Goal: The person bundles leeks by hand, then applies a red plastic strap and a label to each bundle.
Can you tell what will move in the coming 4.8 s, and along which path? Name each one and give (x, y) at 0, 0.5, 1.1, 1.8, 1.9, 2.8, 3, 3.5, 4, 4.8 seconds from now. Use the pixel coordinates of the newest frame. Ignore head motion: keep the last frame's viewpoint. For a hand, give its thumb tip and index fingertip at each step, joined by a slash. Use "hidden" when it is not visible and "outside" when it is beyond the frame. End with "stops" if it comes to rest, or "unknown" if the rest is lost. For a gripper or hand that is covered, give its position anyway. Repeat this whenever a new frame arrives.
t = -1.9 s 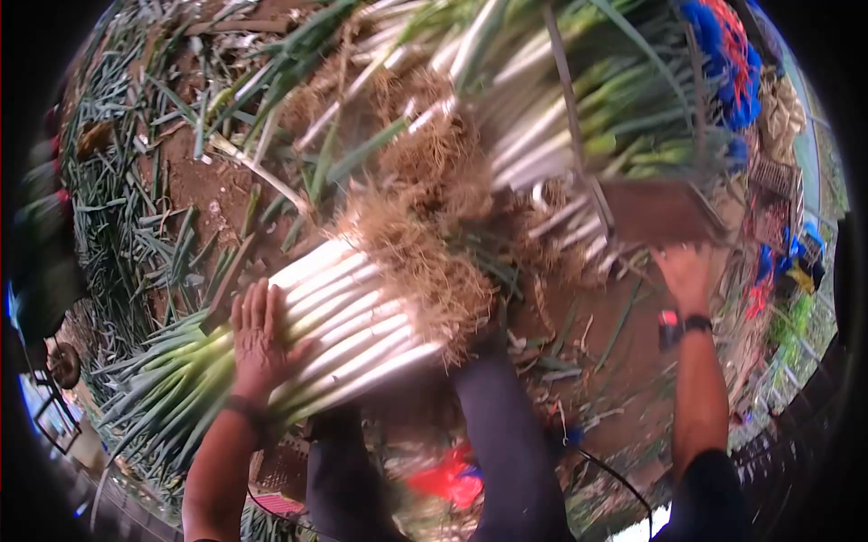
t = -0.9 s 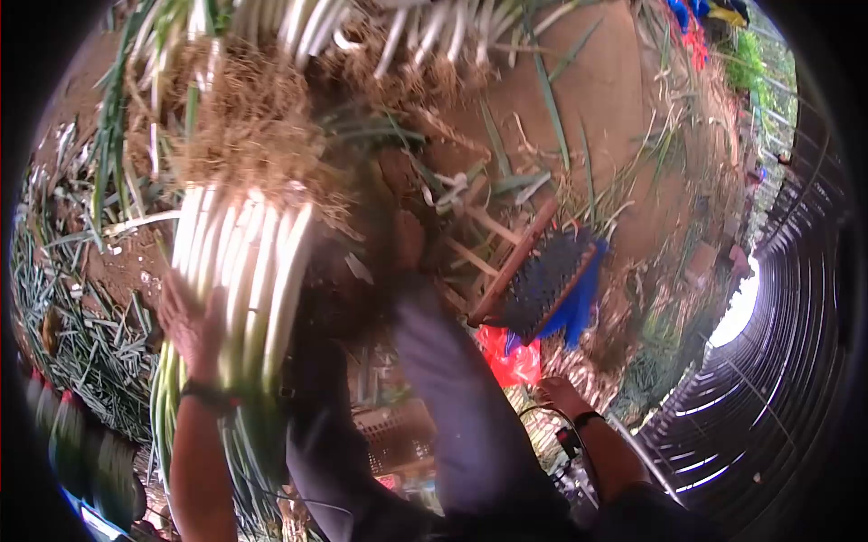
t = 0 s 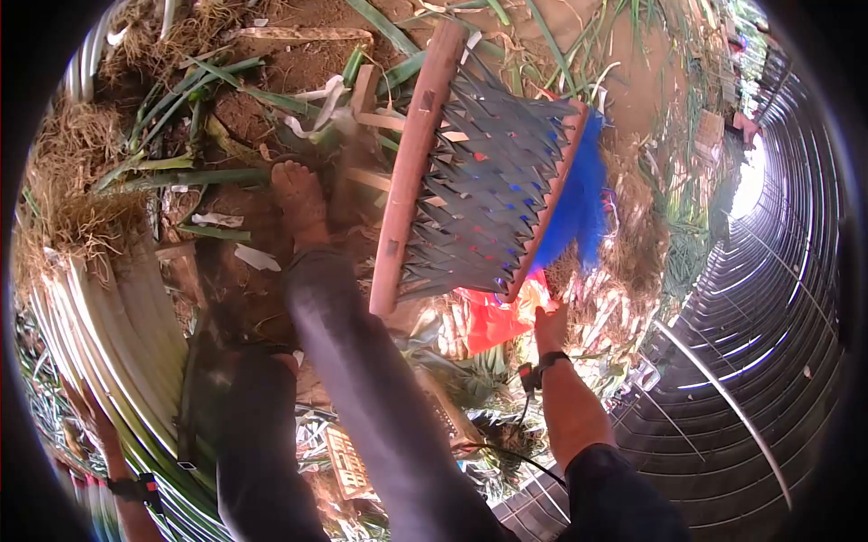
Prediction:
right hand: (535, 307)/(553, 302) (544, 304)/(551, 304) (616, 345)/(611, 339) unknown

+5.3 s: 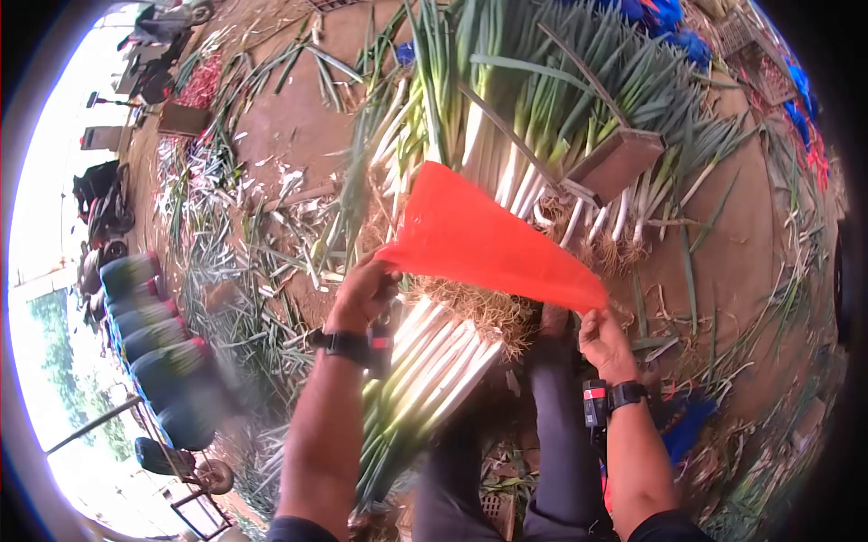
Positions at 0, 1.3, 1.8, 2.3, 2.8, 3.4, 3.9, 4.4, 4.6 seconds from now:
red plastic bag: (481, 244) (476, 267) (459, 270) (459, 269) (458, 271) (455, 270) (451, 275) (451, 301) (454, 303)
left hand: (389, 256)/(395, 244) (429, 261)/(434, 264) (411, 291)/(413, 278) (423, 280)/(425, 279) (431, 285)/(428, 274) (427, 280)/(423, 270) (435, 285)/(427, 279) (423, 309)/(421, 297) (421, 307)/(419, 300)
right hand: (598, 303)/(585, 299) (546, 293)/(536, 288) (511, 346)/(510, 341) (524, 327)/(514, 326) (519, 318)/(512, 312) (511, 324)/(510, 308) (507, 340)/(508, 325) (502, 354)/(509, 346) (497, 358)/(500, 356)

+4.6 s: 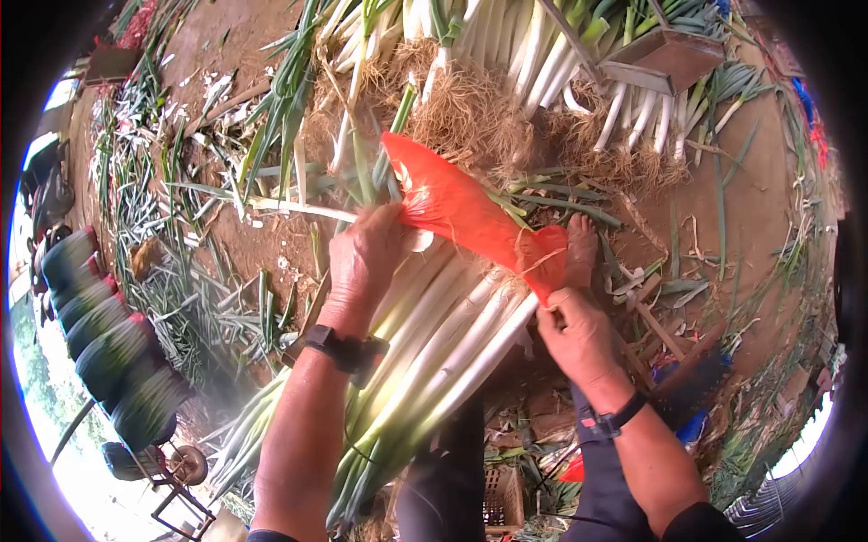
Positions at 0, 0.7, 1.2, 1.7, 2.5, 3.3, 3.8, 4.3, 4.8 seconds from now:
red plastic bag: (468, 213) (475, 217) (473, 241) (462, 246) (459, 251) (488, 235) (484, 228) (463, 214) (476, 215)
left hand: (405, 224)/(400, 211) (381, 234)/(383, 227) (375, 200)/(378, 222) (417, 190)/(420, 191) (416, 185)/(427, 187) (425, 219)/(443, 183) (413, 243)/(408, 217) (386, 325)/(380, 311) outside/(346, 537)
right hand: (544, 309)/(553, 307) (520, 300)/(520, 291) (548, 324)/(538, 320) (525, 262)/(507, 261) (524, 274)/(498, 272) (568, 290)/(565, 288) (533, 291)/(553, 276) (499, 316)/(515, 253) (482, 330)/(491, 274)

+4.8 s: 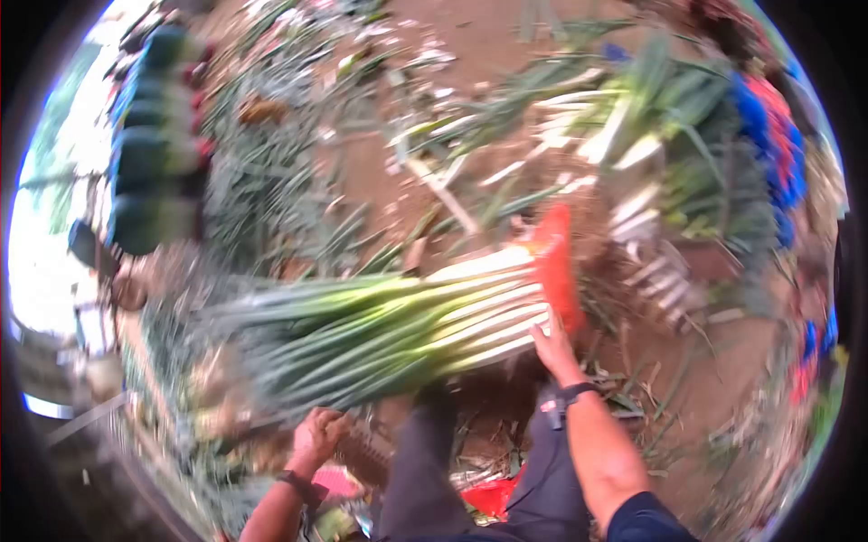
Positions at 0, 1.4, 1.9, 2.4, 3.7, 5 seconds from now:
sheet of red round stickers: (336, 481) (337, 478) (378, 464) (393, 456) (417, 441) (433, 451)
left hand: (344, 426)/(339, 420) (381, 503)/(377, 495) (400, 515)/(385, 490) (397, 501)/(407, 488) (429, 491)/(418, 482) (438, 469)/(437, 465)
right hand: (533, 327)/(549, 304) (377, 457)/(393, 455) (395, 449)/(396, 446) (431, 404)/(417, 408) (452, 476)/(453, 463) (448, 478)/(448, 468)

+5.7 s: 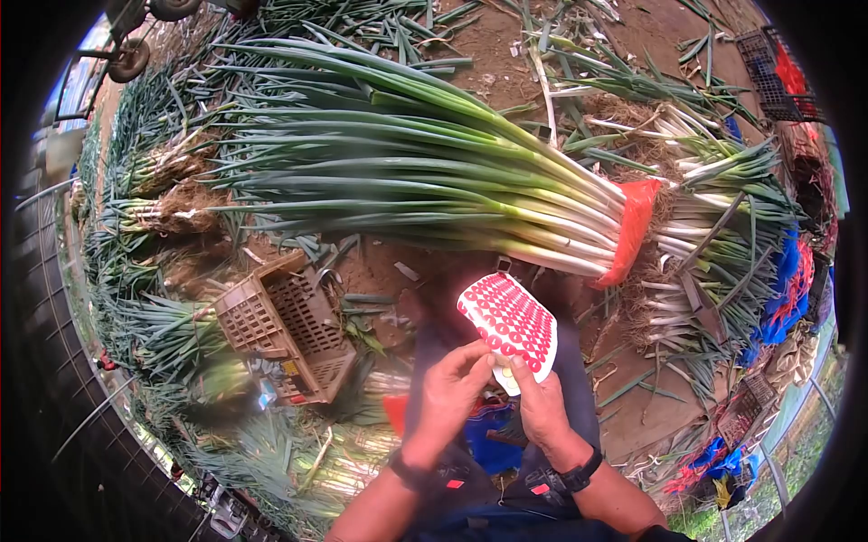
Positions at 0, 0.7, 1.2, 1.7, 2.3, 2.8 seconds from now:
sheet of red round stickers: (510, 327) (605, 337) (651, 387) (635, 383) (454, 345) (251, 337)
small round sticker: (494, 352) (544, 319) hidden hidden hidden hidden
left hand: (493, 358)/(493, 349) (539, 318)/(539, 318) (635, 245)/(633, 245) (620, 291)/(604, 286) (414, 357)/(418, 352) (258, 370)/(260, 372)
right hand: (518, 358)/(502, 350) (628, 355)/(612, 343) (660, 405)/(650, 394) (641, 402)/(632, 393) (526, 411)/(516, 408) (590, 296)/(585, 297)

